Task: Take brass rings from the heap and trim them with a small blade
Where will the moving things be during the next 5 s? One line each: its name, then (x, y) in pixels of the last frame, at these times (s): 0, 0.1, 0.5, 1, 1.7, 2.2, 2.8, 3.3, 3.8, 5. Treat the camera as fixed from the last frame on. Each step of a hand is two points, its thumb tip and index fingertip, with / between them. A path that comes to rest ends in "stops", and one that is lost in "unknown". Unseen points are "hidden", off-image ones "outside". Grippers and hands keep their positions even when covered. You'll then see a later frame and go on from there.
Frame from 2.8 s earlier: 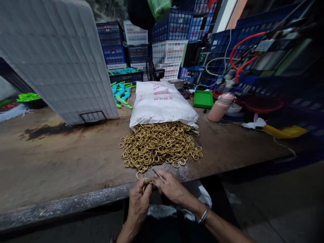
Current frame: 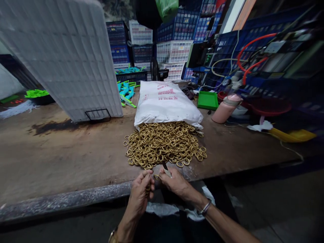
small blade with white-wrapped handle: (166, 169) (167, 169) (167, 171) (171, 167) (164, 176) (166, 154) (166, 153) (176, 158) (170, 167) (167, 174)
brass ring: (156, 176) (159, 177) (160, 177) (164, 177) (160, 176) hidden hidden hidden hidden hidden
brass ring: hidden hidden hidden hidden hidden hidden hidden (165, 165) (161, 172) (164, 172)
handful of brass rings: (148, 189) (149, 189) (154, 189) (160, 189) (152, 181) (156, 190) (154, 189) (157, 182) (152, 179) (154, 177)
left hand: (151, 174)/(152, 172) (155, 174)/(156, 175) (161, 175)/(159, 181) (164, 175)/(166, 181) (161, 175)/(160, 180) (159, 175)/(164, 182) (158, 176)/(158, 175) (160, 168)/(159, 168) (163, 171)/(164, 175) (163, 170)/(163, 174)
right hand: (160, 173)/(162, 180) (160, 174)/(163, 181) (162, 173)/(165, 179) (166, 170)/(167, 179) (173, 180)/(168, 174) (171, 157)/(168, 151) (168, 154)/(166, 156) (167, 161)/(169, 166) (163, 169)/(167, 176) (170, 177)/(164, 175)

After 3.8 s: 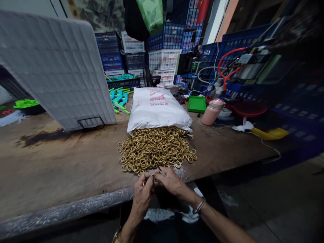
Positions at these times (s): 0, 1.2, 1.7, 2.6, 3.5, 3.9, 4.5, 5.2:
small blade with white-wrapped handle: (161, 171) (159, 178) (158, 177) (175, 169) (177, 162) (175, 166) stops
brass ring: (153, 176) (155, 176) (155, 178) (170, 198) hidden hidden hidden hidden
handful of brass rings: (144, 184) (146, 182) (148, 182) (164, 210) hidden hidden hidden hidden
brass ring: hidden hidden hidden hidden (172, 167) (167, 171) stops
left hand: (154, 175)/(156, 179) (154, 174)/(155, 179) (156, 174)/(155, 179) (170, 194)/(170, 201) (164, 194)/(165, 200) (168, 178)/(168, 179) (166, 170)/(168, 173) (167, 173)/(168, 172)
right hand: (154, 173)/(159, 180) (162, 181)/(157, 180) (166, 180)/(159, 176) (180, 173)/(176, 171) (178, 164)/(176, 163) (171, 166)/(169, 168) (170, 168)/(167, 166) (169, 165)/(170, 172)

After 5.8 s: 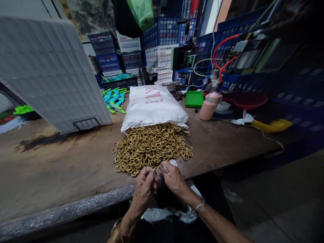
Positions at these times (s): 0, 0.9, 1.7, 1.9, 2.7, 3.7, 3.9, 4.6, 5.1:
small blade with white-wrapped handle: (165, 169) (156, 174) (163, 169) (158, 171) (153, 179) (160, 171) (156, 171) (155, 177) (156, 173)
brass ring: (155, 170) (152, 174) (150, 177) (151, 179) (148, 176) hidden hidden hidden hidden
brass ring: hidden hidden hidden hidden hidden (148, 179) (147, 179) (145, 185) (148, 185)
left hand: (154, 170)/(154, 175) (152, 173)/(153, 178) (148, 179)/(150, 182) (150, 179)/(151, 183) (146, 178)/(147, 182) (145, 180)/(146, 185) (145, 181)/(148, 187) (144, 179)/(144, 180) (147, 180)/(148, 183)
right hand: (162, 169)/(160, 172) (164, 179)/(158, 174) (159, 166)/(159, 173) (152, 169)/(154, 178) (160, 184)/(153, 182) (155, 170)/(156, 178) (148, 174)/(149, 187) (147, 176)/(150, 183) (149, 173)/(152, 181)

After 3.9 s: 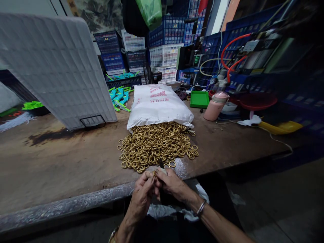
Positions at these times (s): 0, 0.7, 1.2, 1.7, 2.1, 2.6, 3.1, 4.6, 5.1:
small blade with white-wrapped handle: (163, 168) (161, 174) (162, 170) (165, 169) (157, 180) (159, 175) (166, 166) (163, 172) (158, 177)
left hand: (153, 177)/(156, 183) (151, 176)/(151, 176) (154, 176)/(154, 179) (153, 177)/(153, 182) (154, 179)/(153, 183) (155, 182)/(155, 188) (151, 179)/(153, 184) (155, 176)/(154, 181) (152, 175)/(152, 181)
right hand: (155, 171)/(156, 183) (154, 173)/(157, 180) (156, 169)/(159, 178) (159, 170)/(160, 178) (166, 186)/(159, 183) (169, 182)/(162, 178) (171, 170)/(169, 167) (156, 170)/(159, 177) (164, 182)/(158, 182)

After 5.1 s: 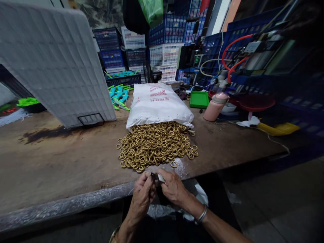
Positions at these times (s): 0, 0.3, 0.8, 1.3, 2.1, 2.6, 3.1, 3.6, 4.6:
small blade with white-wrapped handle: (158, 177) (158, 175) (175, 162) (170, 170) (164, 172) (165, 174) (157, 178) (156, 148) (151, 145)
brass ring: (174, 164) (174, 164) (173, 164) (164, 173) (156, 178) (157, 178) (154, 179) hidden hidden
left hand: (152, 175)/(152, 181) (154, 179)/(152, 186) (152, 176)/(153, 181) (156, 179)/(155, 179) (157, 178)/(158, 185) (156, 176)/(156, 183) (153, 177)/(153, 184) (149, 177)/(154, 185) (149, 175)/(151, 182)
right hand: (164, 182)/(158, 182) (166, 182)/(160, 179) (177, 164)/(177, 163) (167, 171)/(167, 172) (158, 172)/(160, 178) (161, 174)/(161, 180) (165, 183)/(160, 178) (160, 150)/(157, 147) (156, 146)/(154, 145)

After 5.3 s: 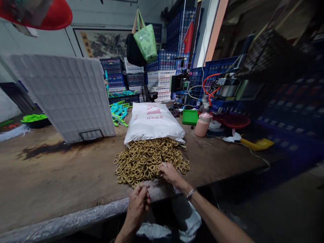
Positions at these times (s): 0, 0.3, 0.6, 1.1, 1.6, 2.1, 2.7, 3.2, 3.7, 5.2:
small blade with white-wrapped handle: (161, 169) (165, 167) (163, 168) (161, 167) (159, 171) (157, 174) (153, 184) (152, 187) (158, 177) (159, 181)
brass ring: hidden (158, 177) (156, 178) (152, 178) (152, 180) (150, 180) (149, 181) (148, 185) (149, 185) (144, 191)
left hand: (149, 185)/(149, 188) (154, 183)/(155, 174) (151, 180)/(154, 175) (147, 178)/(150, 172) (150, 182)/(154, 183) (152, 179)/(153, 189) (152, 178)/(151, 186) (151, 182)/(151, 187) (150, 184)/(150, 190) (142, 191)/(143, 198)
right hand: (161, 168)/(161, 172) (161, 178)/(161, 180) (159, 179)/(159, 181) (156, 177)/(157, 179) (154, 175)/(155, 180) (151, 174)/(154, 182) (160, 189)/(154, 188) (159, 189)/(154, 187) (164, 183)/(160, 181) (165, 188)/(161, 185)

